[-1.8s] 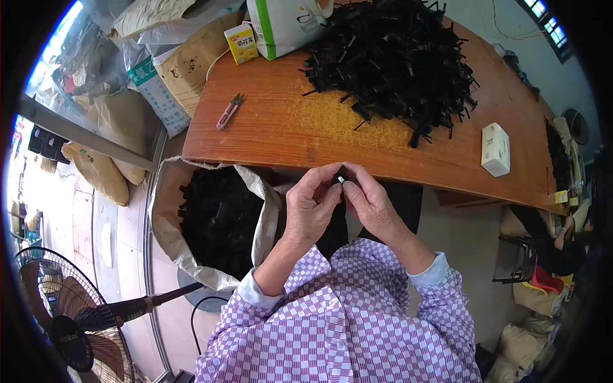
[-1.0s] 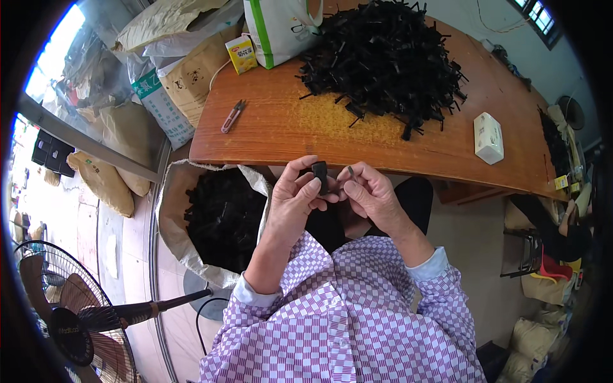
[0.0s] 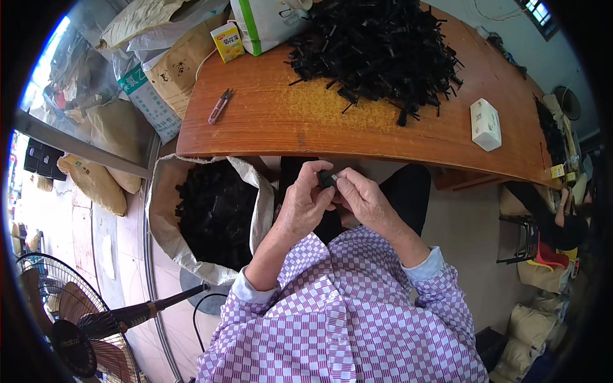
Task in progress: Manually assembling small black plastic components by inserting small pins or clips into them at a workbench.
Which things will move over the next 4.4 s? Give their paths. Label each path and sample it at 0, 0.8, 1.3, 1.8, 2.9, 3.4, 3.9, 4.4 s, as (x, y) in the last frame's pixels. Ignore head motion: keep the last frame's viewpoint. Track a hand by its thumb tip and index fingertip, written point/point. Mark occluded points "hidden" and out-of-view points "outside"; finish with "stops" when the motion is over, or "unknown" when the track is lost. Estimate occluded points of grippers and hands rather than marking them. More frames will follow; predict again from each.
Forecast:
small metal blade: (334, 178) (346, 122) (350, 97) (333, 166) (333, 179) (330, 169) (361, 159) (352, 166)
black plastic part: (326, 179) (302, 181) hidden hidden hidden hidden hidden hidden
black plastic part: (348, 96) (348, 96) (337, 95) (319, 163) (327, 178) (322, 172) (328, 176) (338, 185)
left hand: (331, 189)/(329, 165) (296, 156)/(299, 165) (315, 165)/(320, 159) (326, 175)/(315, 150) (337, 188)/(330, 170) (326, 176)/(324, 159) (325, 172)/(330, 150) (344, 194)/(346, 167)
right hand: (341, 178)/(334, 187) (340, 129)/(340, 118) (347, 104)/(346, 100) (329, 177)/(324, 179) (338, 182)/(336, 181) (331, 175)/(328, 167) (353, 168)/(347, 167) (344, 178)/(338, 174)

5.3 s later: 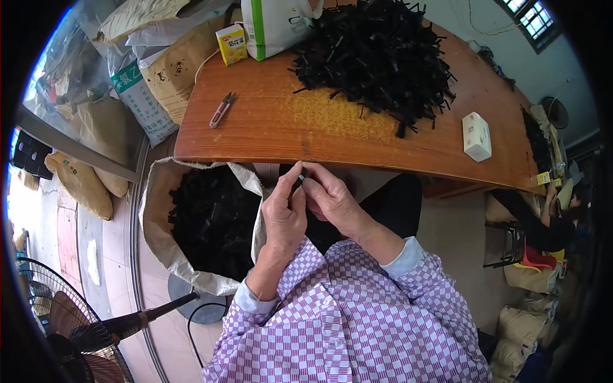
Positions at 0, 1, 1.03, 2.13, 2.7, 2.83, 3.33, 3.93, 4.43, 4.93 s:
small metal blade: (302, 178) hidden hidden hidden (348, 150) (345, 150) (358, 144) (375, 138) (354, 145) (329, 152)
black plastic part: hidden (366, 104) (365, 105) (350, 147) (345, 147) (342, 147) (345, 137) (364, 149) (345, 154) (322, 150)
left hand: (298, 189)/(299, 164) (218, 195)/(214, 179) (226, 192)/(224, 177) (350, 150)/(347, 143) (348, 157)/(349, 138) (345, 154)/(345, 136) (347, 146)/(344, 127) (364, 148)/(361, 135) (349, 165)/(348, 146) (326, 160)/(321, 145)
right hand: (304, 183)/(294, 171) (371, 110)/(371, 102) (369, 112)/(369, 103) (371, 147)/(364, 130) (353, 148)/(342, 145) (349, 148)/(340, 145) (358, 145)/(349, 140) (372, 144)/(368, 147) (354, 152)/(349, 157) (333, 153)/(327, 157)

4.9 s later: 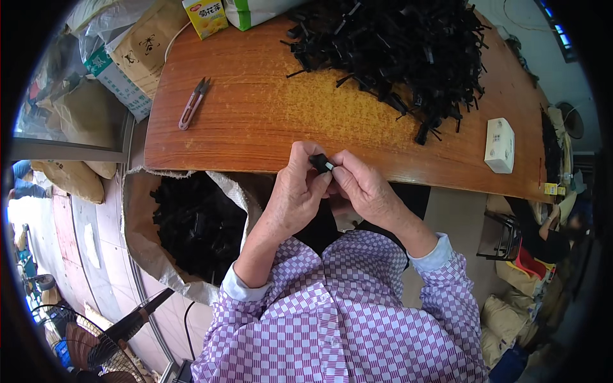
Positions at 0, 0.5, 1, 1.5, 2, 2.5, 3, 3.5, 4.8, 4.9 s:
small metal blade: (329, 167) (343, 102) (351, 54) (362, 107) (347, 135) (324, 147) (330, 147) (384, 142) (315, 149) (312, 146)
black plastic part: (320, 163) (255, 177) hidden hidden hidden hidden hidden hidden hidden hidden
black plastic part: hidden hidden (350, 64) (351, 126) (338, 144) (320, 144) (325, 147) (345, 143) (308, 154) (304, 151)
left hand: (325, 175)/(320, 156) (262, 183)/(253, 169) (192, 220)/(184, 204) (356, 160)/(340, 112) (345, 157)/(337, 132) (325, 155)/(322, 134) (324, 155)/(327, 133) (342, 142)/(339, 122) (313, 162)/(309, 140) (310, 158)/(305, 136)
right hand: (334, 170)/(326, 172) (301, 154)/(302, 143) (345, 64)/(360, 61) (352, 116)/(351, 126) (355, 143)/(340, 146) (329, 149)/(319, 132) (337, 150)/(329, 128) (377, 152)/(368, 149) (318, 153)/(312, 158) (315, 150)/(310, 153)

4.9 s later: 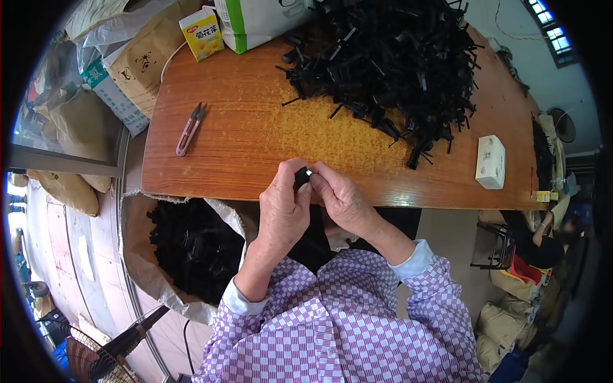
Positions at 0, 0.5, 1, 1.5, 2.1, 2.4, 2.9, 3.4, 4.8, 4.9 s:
small metal blade: (308, 173) (363, 107) hidden hidden (332, 193) (313, 192) hidden hidden (323, 178) (320, 180)
black plastic part: (301, 178) (309, 192) (331, 206) (343, 233) hidden hidden hidden hidden hidden hidden
black plastic part: hidden (359, 109) (361, 188) (362, 212) (322, 188) (308, 192) (269, 181) (302, 185) (316, 175) (316, 175)
left hand: (306, 184)/(302, 164) (307, 176)/(310, 182) (330, 165)/(350, 175) (365, 208)/(366, 188) (332, 198)/(328, 181) (311, 202)/(305, 183) (277, 183)/(263, 168) (294, 185)/(303, 156) (317, 186)/(313, 160) (317, 187)/(312, 161)
right hand: (312, 178)/(306, 180) (360, 117)/(368, 105) (366, 193)/(361, 174) (368, 207)/(359, 180) (337, 197)/(331, 197) (320, 195)/(312, 194) (295, 175)/(283, 170) (326, 172)/(317, 167) (329, 181)/(315, 168) (326, 185)/(314, 169)

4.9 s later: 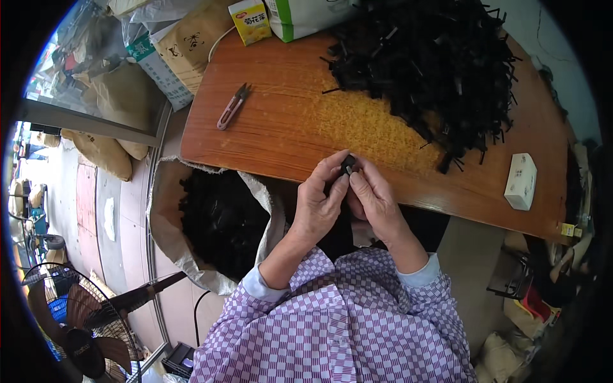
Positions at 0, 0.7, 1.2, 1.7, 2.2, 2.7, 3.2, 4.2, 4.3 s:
small metal blade: (350, 170) (373, 117) (386, 84) (377, 185) (390, 179) (360, 180) (348, 174) (413, 181) (411, 181)
black plastic part: (347, 165) (306, 172) hidden hidden hidden hidden hidden hidden hidden
black plastic part: hidden hidden (383, 95) (367, 171) (374, 186) (350, 181) (340, 177) (396, 199) (395, 199)
left hand: (346, 177)/(344, 150) (303, 182)/(306, 161) (215, 202)/(206, 182) (373, 195)/(367, 153) (378, 203)/(380, 176) (358, 194)/(354, 170) (340, 183)/(339, 164) (395, 196)/(405, 175) (395, 197)/(405, 177)
right hand: (355, 175)/(345, 159) (327, 165)/(314, 156) (381, 90)/(380, 97) (380, 188)/(384, 184) (377, 193)/(381, 182) (364, 184)/(358, 190) (348, 180)/(345, 180) (409, 193)/(395, 187) (406, 193)/(393, 187)

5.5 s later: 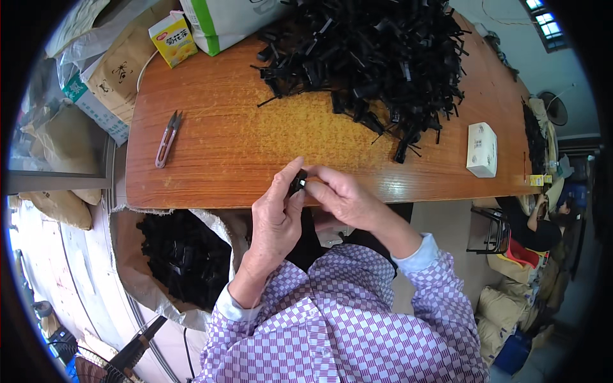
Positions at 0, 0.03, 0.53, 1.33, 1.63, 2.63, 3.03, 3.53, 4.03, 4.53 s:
small metal blade: (303, 183) (304, 182) (327, 175) (364, 162) (332, 176) (365, 164) (381, 169) (347, 181) (301, 181) hidden
black plastic part: (297, 183) (297, 182) (324, 203) hidden hidden (312, 204) (340, 223) hidden hidden hidden
black plastic part: hidden hidden hidden (337, 179) (321, 179) (324, 170) (364, 192) (337, 177) (299, 180) hidden
left hand: (295, 191)/(296, 160) (295, 193)/(294, 160) (319, 176)/(325, 175) (345, 188)/(348, 158) (329, 186)/(330, 161) (323, 170)/(323, 139) (361, 194)/(369, 171) (334, 190)/(335, 161) (299, 189)/(299, 163) (169, 222)/(165, 206)
right hand: (311, 179)/(301, 165) (315, 180)/(307, 162) (376, 143)/(378, 139) (363, 171)/(355, 173) (339, 179)/(329, 181) (359, 173)/(348, 165) (375, 184)/(363, 180) (359, 181)/(337, 172) (306, 183)/(293, 171) (341, 186)/(346, 159)

